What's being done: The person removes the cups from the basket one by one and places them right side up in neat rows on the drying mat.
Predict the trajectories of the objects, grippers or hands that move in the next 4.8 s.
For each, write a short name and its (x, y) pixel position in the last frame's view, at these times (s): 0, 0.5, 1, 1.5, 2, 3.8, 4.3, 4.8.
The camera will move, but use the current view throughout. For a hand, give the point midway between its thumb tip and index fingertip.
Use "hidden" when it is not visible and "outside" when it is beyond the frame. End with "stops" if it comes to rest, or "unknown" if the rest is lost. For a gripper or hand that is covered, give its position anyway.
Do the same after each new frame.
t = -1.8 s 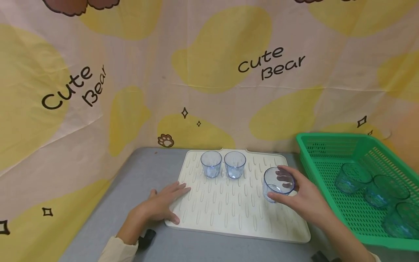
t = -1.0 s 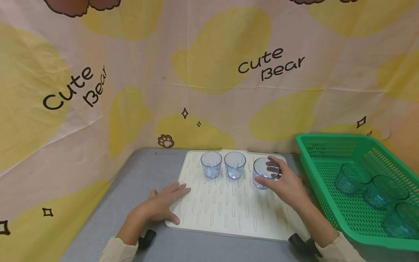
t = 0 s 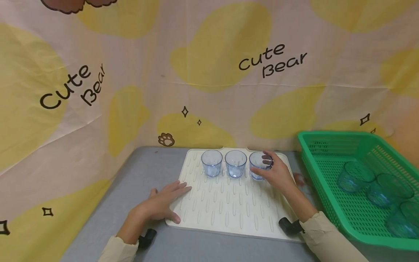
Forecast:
clear blue cup: (355, 177) (355, 177) (355, 177) (355, 177) (355, 177) hidden (345, 164) (348, 160)
right hand: (256, 160) (256, 159) (258, 159) (264, 153) (289, 138) unknown

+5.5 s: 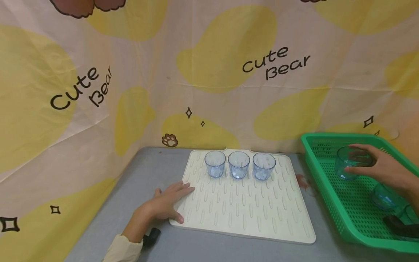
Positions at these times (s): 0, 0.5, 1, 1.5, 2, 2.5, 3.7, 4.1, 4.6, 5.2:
clear blue cup: (352, 162) (347, 161) (341, 158) (329, 158) (311, 163) (290, 168) (244, 181) (234, 184) (223, 185) (213, 186)
right hand: (345, 156) (341, 155) (335, 152) (324, 153) (306, 156) (284, 163) (236, 179) (227, 182) (215, 182) (207, 182)

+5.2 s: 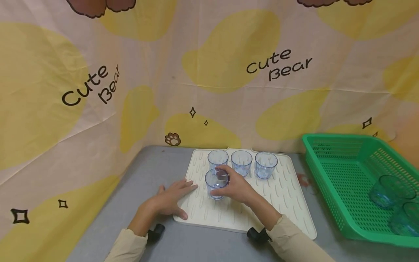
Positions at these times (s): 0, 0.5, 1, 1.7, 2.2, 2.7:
right hand: (210, 180) (209, 180) (225, 181) (267, 184) (315, 178) (365, 173)

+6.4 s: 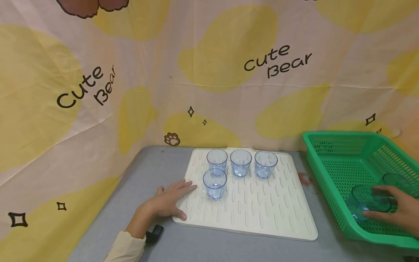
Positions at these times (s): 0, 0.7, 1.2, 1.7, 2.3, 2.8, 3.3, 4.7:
clear blue cup: (369, 204) (373, 192) (373, 191) (372, 191) (372, 190) (366, 188) (362, 186) (298, 188)
right hand: (368, 198) (368, 189) (368, 186) (365, 185) (364, 182) (360, 182) (358, 182) (292, 183)

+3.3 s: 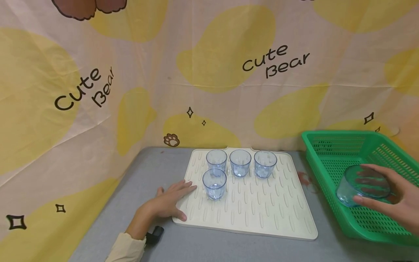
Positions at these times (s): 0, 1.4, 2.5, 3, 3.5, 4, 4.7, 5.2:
clear blue cup: (361, 186) (297, 187) (263, 187) (254, 186) (247, 186) (242, 187) stops
right hand: (357, 181) (292, 183) (257, 183) (249, 182) (241, 182) (237, 184) (241, 183) (253, 184)

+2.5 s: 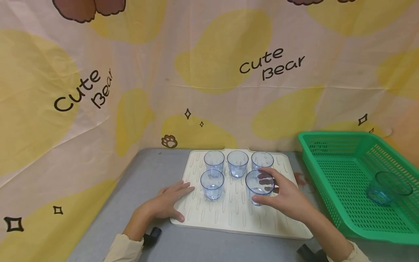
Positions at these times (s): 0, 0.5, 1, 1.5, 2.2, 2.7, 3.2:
clear blue cup: (259, 187) (251, 186) (244, 186) (240, 187) stops
right hand: (254, 183) (246, 182) (239, 182) (234, 184) (238, 183) (250, 184) (281, 178)

